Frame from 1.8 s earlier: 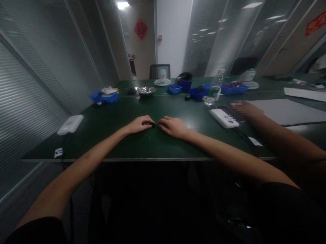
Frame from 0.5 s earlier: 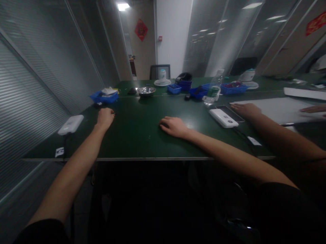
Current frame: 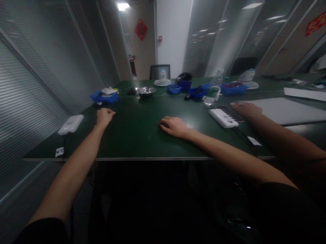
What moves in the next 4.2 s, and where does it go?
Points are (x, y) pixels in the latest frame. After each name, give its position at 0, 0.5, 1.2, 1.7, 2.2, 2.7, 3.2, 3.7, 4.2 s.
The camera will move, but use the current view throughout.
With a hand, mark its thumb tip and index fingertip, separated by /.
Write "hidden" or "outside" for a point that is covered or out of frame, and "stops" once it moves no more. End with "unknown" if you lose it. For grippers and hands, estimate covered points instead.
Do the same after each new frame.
small black plastic piece: (114, 114) (144, 121) (154, 125) (153, 125) (154, 125) (147, 122) (113, 113) stops
left hand: (115, 113)/(114, 113) (142, 121)/(145, 119) (152, 126)/(156, 124) (151, 126)/(155, 124) (152, 127)/(157, 123) (145, 122)/(148, 121) (113, 115)/(113, 112) stops

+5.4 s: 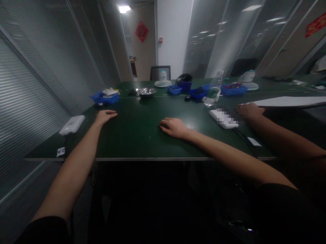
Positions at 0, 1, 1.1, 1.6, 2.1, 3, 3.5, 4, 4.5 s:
small black plastic piece: (116, 115) (153, 126) stops
left hand: (117, 115)/(115, 113) (152, 127)/(154, 125) stops

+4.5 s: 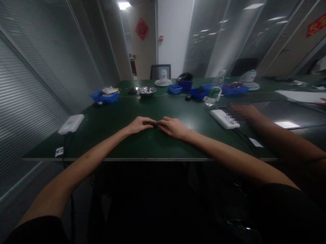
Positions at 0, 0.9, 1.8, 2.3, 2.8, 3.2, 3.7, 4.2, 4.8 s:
small black plastic piece: (155, 125) (154, 126) (141, 117) (110, 113) (110, 114) (111, 114) (150, 123) (154, 125) (156, 127)
left hand: (153, 128)/(157, 123) (153, 127)/(156, 124) (140, 119)/(142, 117) (110, 116)/(110, 113) unknown

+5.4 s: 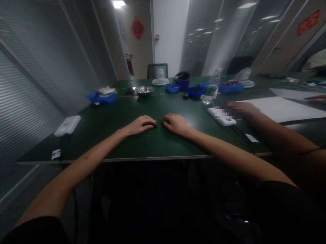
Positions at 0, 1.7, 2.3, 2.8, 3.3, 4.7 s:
small black plastic piece: (154, 126) (103, 115) (103, 115) (110, 112) (113, 114) (105, 113)
left hand: (152, 126)/(157, 125) (100, 117)/(100, 117) (104, 114)/(101, 112) (110, 113)/(112, 110) (114, 114)/(115, 115) (105, 114)/(105, 112)

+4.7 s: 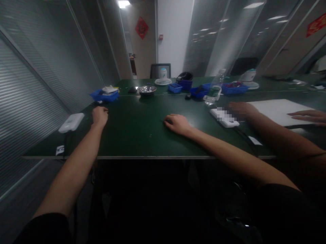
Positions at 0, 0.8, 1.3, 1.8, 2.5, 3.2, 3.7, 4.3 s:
small black plastic piece: (107, 111) (106, 112) hidden hidden (150, 122) (156, 124) stops
right hand: (165, 123)/(165, 121) (165, 123)/(165, 121) (165, 123)/(165, 121) (165, 123)/(165, 121) (162, 127)/(160, 124) stops

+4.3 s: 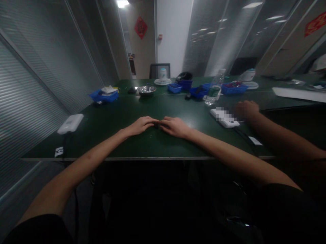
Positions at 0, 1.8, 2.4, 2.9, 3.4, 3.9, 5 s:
small black plastic piece: (156, 125) (108, 113) (153, 124) (154, 124) (155, 124) (155, 124) (128, 114)
left hand: (154, 125)/(160, 122) (110, 114)/(108, 111) (150, 124)/(154, 122) (151, 124)/(155, 122) (151, 124)/(155, 122) (151, 125)/(156, 123) (127, 116)/(128, 114)

